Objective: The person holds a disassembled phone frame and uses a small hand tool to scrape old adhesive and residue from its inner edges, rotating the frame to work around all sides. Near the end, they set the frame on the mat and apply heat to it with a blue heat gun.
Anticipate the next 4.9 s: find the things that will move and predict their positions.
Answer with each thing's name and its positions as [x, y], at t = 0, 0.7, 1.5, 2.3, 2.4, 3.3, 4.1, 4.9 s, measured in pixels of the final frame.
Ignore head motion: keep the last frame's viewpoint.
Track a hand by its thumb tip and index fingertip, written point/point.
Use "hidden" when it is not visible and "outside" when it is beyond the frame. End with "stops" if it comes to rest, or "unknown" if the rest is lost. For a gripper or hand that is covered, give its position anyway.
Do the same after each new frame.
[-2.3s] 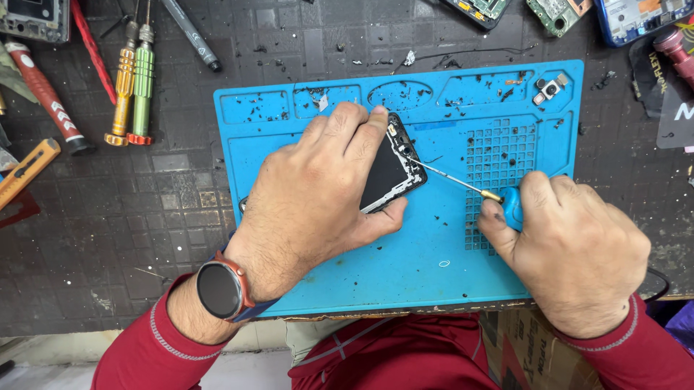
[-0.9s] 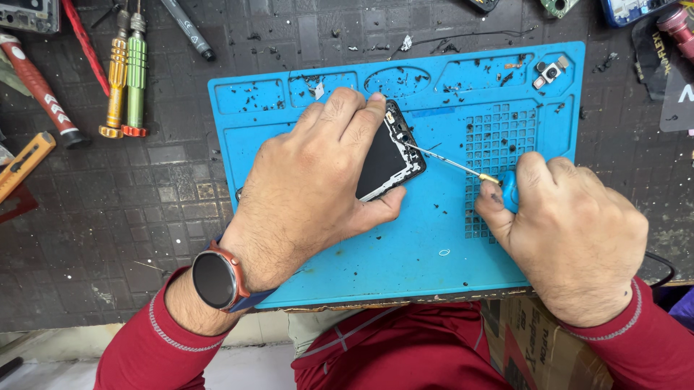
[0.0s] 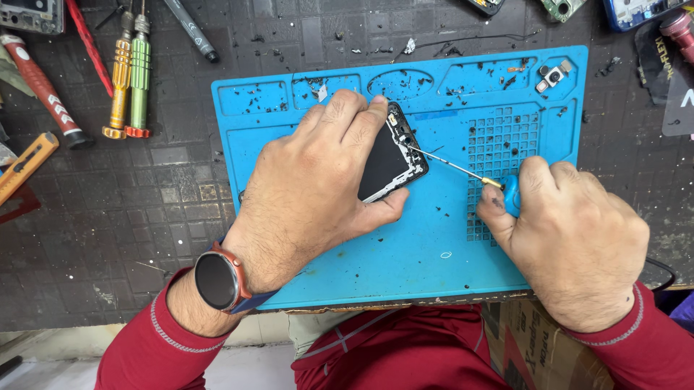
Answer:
black and silver phone frame: [382, 164] [381, 162] [380, 164] [381, 169] [381, 169] [365, 178] stops
left hand: [399, 196]/[377, 103] [398, 195]/[375, 102] [397, 195]/[374, 101] [399, 200]/[376, 107] [397, 200]/[376, 106] [377, 212]/[390, 127] [373, 215]/[388, 131] [372, 215]/[384, 129]
right hand: [483, 192]/[541, 203] [482, 190]/[537, 204] [479, 190]/[536, 205] [479, 187]/[538, 205] [479, 186]/[538, 202] [496, 186]/[548, 183] [502, 180]/[550, 191] [493, 190]/[543, 199]

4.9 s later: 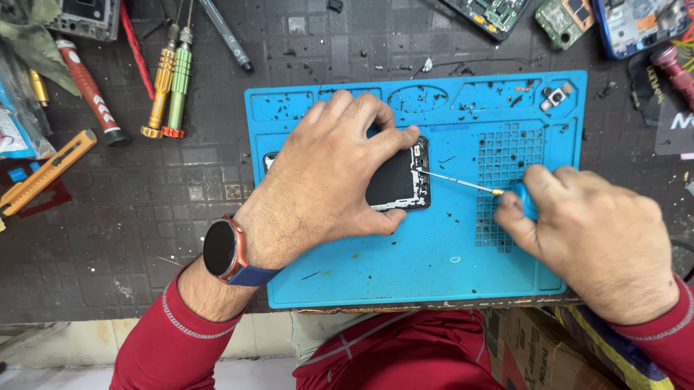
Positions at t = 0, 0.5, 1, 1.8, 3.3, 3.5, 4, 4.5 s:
blue-handled tool with thin metal shaft: [520, 196] [519, 200] [522, 208] [520, 215] [518, 211] stops
right hand: [504, 197]/[552, 206] [499, 197]/[550, 212] [503, 207]/[550, 217] [496, 213]/[544, 224] [497, 207]/[544, 221] [493, 210]/[544, 221] stops

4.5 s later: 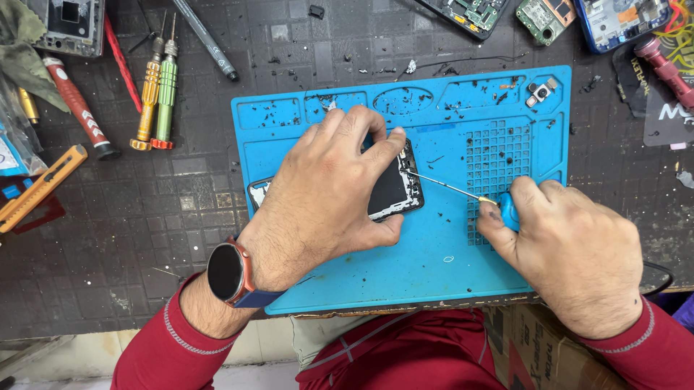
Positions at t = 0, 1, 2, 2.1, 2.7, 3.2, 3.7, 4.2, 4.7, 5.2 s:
black and silver phone frame: [385, 187] [387, 187] [387, 186] [387, 186] [387, 187] [387, 187] [387, 190] [369, 189] [357, 173] [352, 199]
blue-handled tool with thin metal shaft: [506, 208] [508, 206] [508, 207] [508, 206] [508, 207] [508, 205] [508, 209] [539, 165] [535, 95] [502, 148]
left hand: [391, 217]/[397, 138] [393, 218]/[399, 137] [393, 217]/[399, 136] [393, 217]/[399, 136] [394, 219]/[398, 137] [394, 218]/[398, 137] [394, 218]/[398, 139] [404, 198]/[387, 159] [385, 169]/[380, 147] [373, 156]/[376, 131]
right hand: [481, 211]/[534, 217] [485, 203]/[536, 218] [484, 203]/[535, 213] [482, 203]/[535, 213] [483, 206]/[535, 215] [482, 201]/[532, 214] [483, 206]/[533, 214] [542, 153]/[548, 167] [511, 84]/[534, 98] [476, 151]/[512, 146]

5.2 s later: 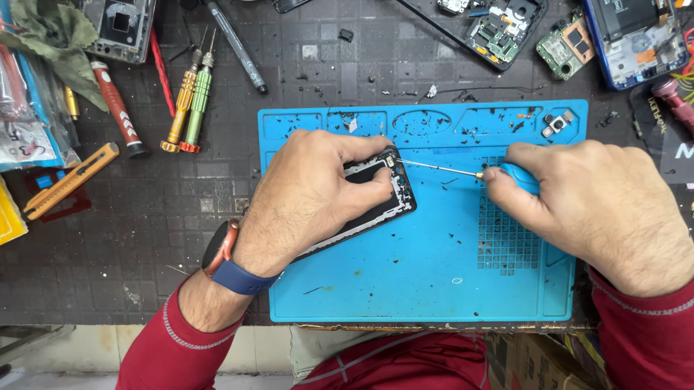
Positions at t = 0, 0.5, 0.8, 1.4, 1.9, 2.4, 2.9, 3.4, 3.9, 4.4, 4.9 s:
black and silver phone frame: [363, 217] [362, 219] [364, 218] [367, 213] [368, 212] [372, 218] [390, 212] [393, 210] [393, 211] [389, 214] [383, 222]
blue-handled tool with thin metal shaft: [516, 178] [511, 180] [511, 182] [511, 190] [505, 194] [503, 194] [509, 185] [508, 186] [512, 186] [531, 176] [541, 163]
left hand: [388, 176]/[392, 152] [377, 179]/[371, 158] [379, 178]/[379, 158] [380, 176]/[378, 156] [379, 174]/[375, 153] [389, 166]/[390, 135] [398, 159]/[396, 122] [398, 163]/[398, 128] [396, 166]/[397, 129] [402, 150]/[394, 133] [369, 131]/[388, 124]
right hand: [490, 179]/[526, 176] [488, 182]/[521, 183] [486, 186]/[524, 186] [487, 192]/[524, 187] [486, 194]/[527, 201] [481, 191]/[523, 199] [488, 180]/[527, 194] [486, 182]/[528, 194] [488, 180]/[529, 192] [508, 164]/[529, 171] [516, 151]/[528, 157]

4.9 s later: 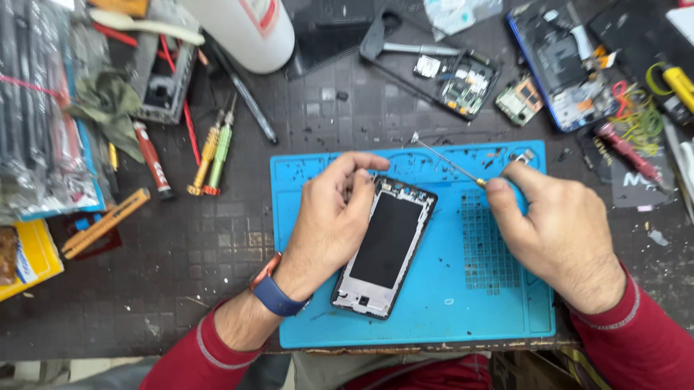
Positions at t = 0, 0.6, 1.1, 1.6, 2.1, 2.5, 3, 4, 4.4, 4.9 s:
black and silver phone frame: [384, 247] [415, 235] [376, 253] [376, 248] [374, 249] [374, 248] [371, 252] stops
blue-handled tool with thin metal shaft: [512, 193] [487, 253] [500, 217] [496, 216] [496, 213] [492, 213] [489, 213] [505, 200] [502, 215] [503, 218]
left hand: [368, 172]/[384, 166] [411, 215]/[395, 161] [388, 200]/[374, 177] [382, 197]/[394, 173] [384, 195]/[395, 174] [384, 195]/[393, 179] [387, 201]/[382, 177] [382, 195]/[373, 172] stops
right hand: [490, 184]/[502, 188] [456, 273]/[462, 209] [466, 216]/[506, 218] [467, 217]/[505, 220] [471, 215]/[511, 219] [467, 215]/[506, 216] [462, 216]/[504, 216] [480, 201]/[517, 207] [475, 218]/[511, 222] [474, 221]/[512, 219]

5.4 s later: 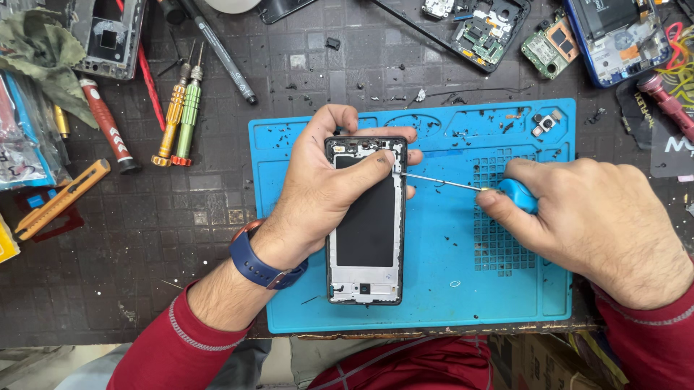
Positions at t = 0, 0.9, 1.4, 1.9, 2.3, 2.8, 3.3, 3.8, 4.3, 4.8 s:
black and silver phone frame: [365, 221] [360, 212] [361, 212] [362, 213] [363, 215] [364, 218] [364, 220] [364, 221] [362, 216] [372, 195]
blue-handled tool with thin metal shaft: [515, 196] [498, 208] [498, 207] [496, 205] [496, 204] [496, 202] [496, 198] [497, 195] [537, 146] [525, 147]
left hand: [387, 151]/[364, 126] [375, 142]/[340, 123] [375, 143]/[337, 126] [377, 144]/[337, 127] [379, 145]/[339, 130] [380, 148]/[342, 131] [383, 150]/[343, 133] [384, 152]/[344, 135] [366, 137]/[334, 113] [395, 181]/[353, 116]
right hand: [484, 199]/[530, 200] [501, 185]/[521, 210] [502, 182]/[521, 206] [502, 181]/[522, 205] [501, 179]/[521, 203] [499, 177]/[522, 202] [507, 171]/[522, 198] [508, 170]/[526, 197] [517, 142]/[549, 150] [486, 154]/[535, 131]

